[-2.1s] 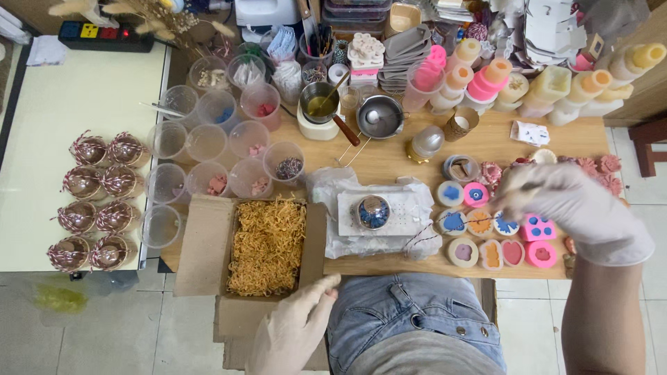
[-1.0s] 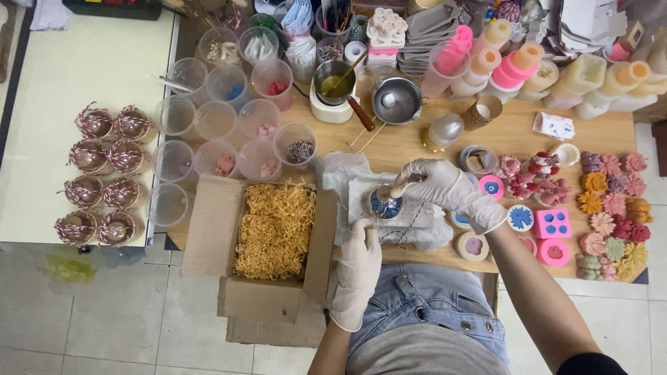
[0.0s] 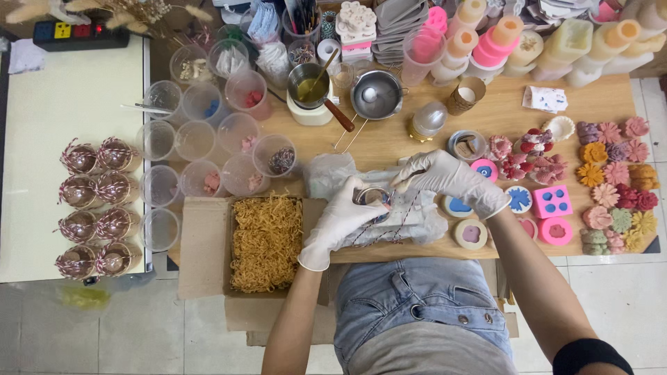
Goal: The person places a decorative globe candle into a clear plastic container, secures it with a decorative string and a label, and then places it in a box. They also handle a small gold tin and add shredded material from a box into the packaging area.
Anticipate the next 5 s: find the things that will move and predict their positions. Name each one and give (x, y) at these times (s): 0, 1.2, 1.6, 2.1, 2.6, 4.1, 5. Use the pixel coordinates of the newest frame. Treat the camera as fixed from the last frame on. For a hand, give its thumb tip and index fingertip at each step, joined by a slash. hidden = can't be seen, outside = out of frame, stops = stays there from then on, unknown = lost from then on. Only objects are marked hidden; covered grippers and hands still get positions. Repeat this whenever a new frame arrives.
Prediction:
blue candle in clear dome container: (373, 204) (355, 186) (356, 178) (364, 177) (371, 191) (390, 205) (383, 205)
red and white twine: (394, 217) (362, 217) (363, 211) (360, 209) (362, 219) (387, 215) (377, 219)
left hand: (387, 209)/(370, 195) (350, 179)/(345, 168) (349, 172)/(349, 163) (356, 169)/(357, 163) (365, 184)/(369, 178) (391, 199)/(392, 189) (387, 204)/(368, 193)
right hand: (407, 197)/(397, 186) (372, 222)/(368, 211) (367, 244)/(368, 225) (380, 209)/(385, 187) (379, 200)/(365, 185) (399, 193)/(397, 198) (383, 233)/(376, 182)

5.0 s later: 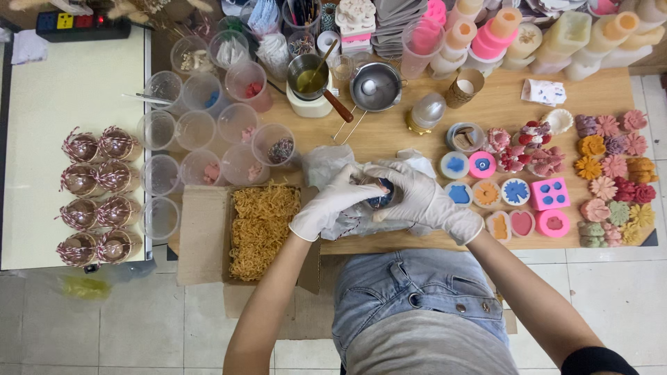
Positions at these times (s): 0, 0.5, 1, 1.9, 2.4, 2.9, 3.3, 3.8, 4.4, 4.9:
red and white twine: (373, 206) (379, 194) (377, 192) (379, 189) (355, 186) (373, 186) (381, 189) (378, 174) (377, 169) (378, 174)
left hand: (383, 192)/(365, 182) (373, 180)/(369, 181) (368, 178)/(360, 181) (330, 169)/(322, 175) (325, 159)/(324, 165) (339, 163)/(341, 159) (343, 161)/(351, 167) (387, 188)/(389, 154) (376, 172)/(377, 161) (369, 167)/(372, 156)
right hand: (379, 220)/(372, 169) (376, 215)/(385, 172) (379, 214)/(386, 171) (421, 192)/(416, 167) (380, 215)/(372, 171) (402, 205)/(384, 161) (438, 181)/(420, 165) (406, 175)/(398, 162) (389, 178)/(381, 153) (397, 189)/(397, 183)

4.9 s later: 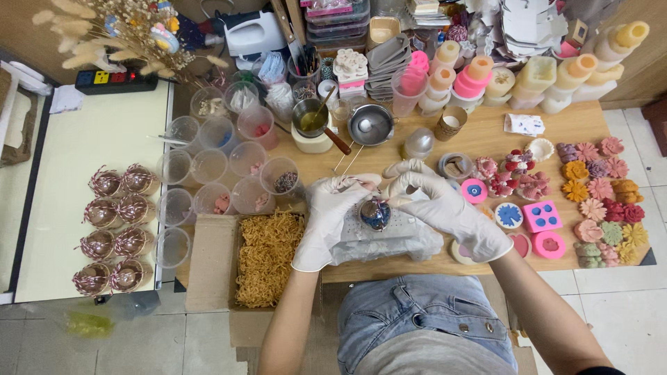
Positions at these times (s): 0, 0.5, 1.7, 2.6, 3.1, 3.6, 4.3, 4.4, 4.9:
red and white twine: (376, 195) (377, 199) (379, 211) (376, 212) (379, 211) stops
left hand: (368, 189)/(371, 179) (365, 202)/(376, 193) (330, 251)/(335, 238) (370, 233)/(356, 219) (372, 230)/(366, 224) (377, 212)/(375, 200) (382, 211)/(377, 202) (385, 214)/(376, 201) (380, 214)/(379, 207)
right hand: (393, 207)/(393, 202) (381, 191)/(370, 177) (432, 193)/(428, 189) (396, 211)/(391, 200) (403, 210)/(399, 204) (396, 204)/(393, 200) (393, 205)/(390, 202) (391, 208)/(388, 203) (388, 207)/(380, 199)

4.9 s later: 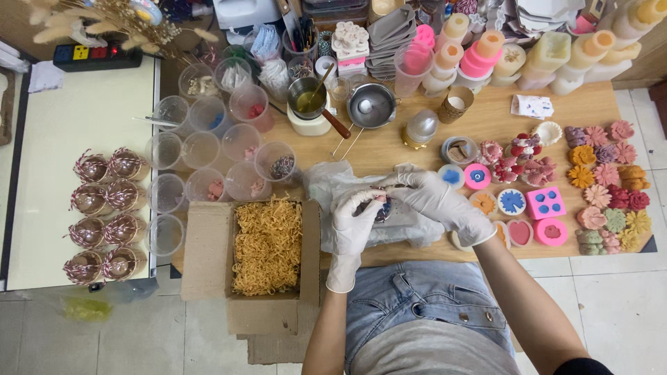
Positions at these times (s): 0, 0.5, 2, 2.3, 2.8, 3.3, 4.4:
left hand: (382, 200)/(380, 193) (378, 193)/(373, 189) (377, 202)/(370, 200) (376, 200)/(368, 201) (378, 202)/(371, 201) (375, 211)/(368, 214) (383, 216)/(376, 195)
right hand: (390, 193)/(382, 184) (388, 190)/(386, 188) (383, 198)/(384, 196) (386, 196)/(383, 194) (390, 192)/(389, 192) (399, 187)/(397, 189) (387, 220)/(396, 201)

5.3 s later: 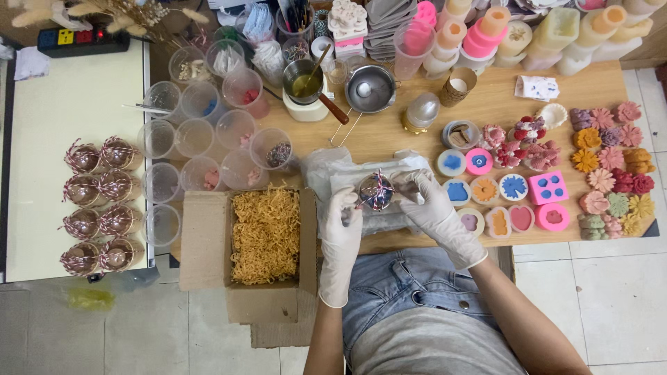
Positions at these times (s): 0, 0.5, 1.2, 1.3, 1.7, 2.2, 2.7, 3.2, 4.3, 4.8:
blue candle in clear dome container: (375, 193) (375, 193) (377, 195) (377, 196) (377, 197) (365, 212) (184, 272) (124, 283) (61, 141) (99, 135)
red and white twine: (379, 190) (378, 187) (381, 191) (381, 191) (382, 190) (376, 202) (207, 250) (134, 266) (61, 136) (98, 131)
left hand: (359, 209)/(352, 192) (399, 228)/(390, 204) (381, 209)/(363, 173) (381, 209)/(366, 176) (390, 214)/(367, 173) (385, 225)/(358, 186) (229, 273)/(165, 246) (158, 284)/(90, 270) (82, 142)/(39, 129) (109, 147)/(82, 123)
right hand: (400, 201)/(400, 183) (401, 201)/(404, 185) (389, 214)/(395, 208) (390, 214)/(396, 208) (389, 215)/(396, 207) (403, 218)/(410, 205) (400, 212)/(406, 202) (403, 207)/(410, 194) unknown

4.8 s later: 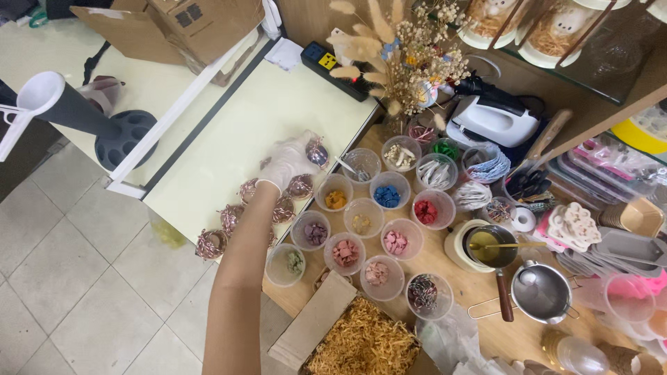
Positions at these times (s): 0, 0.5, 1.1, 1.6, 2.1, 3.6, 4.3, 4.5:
red and white twine: (316, 149) (318, 149) (329, 154) stops
stack of gold bases: (554, 331) (554, 331) (554, 331) (554, 331) (563, 361) outside outside outside
stack of clear plastic domes: (579, 354) (579, 354) (579, 354) (579, 354) outside outside outside outside
left hand: (318, 172)/(315, 140) (320, 172)/(319, 139) (329, 183)/(327, 117) (541, 348)/(573, 266) outside outside outside outside

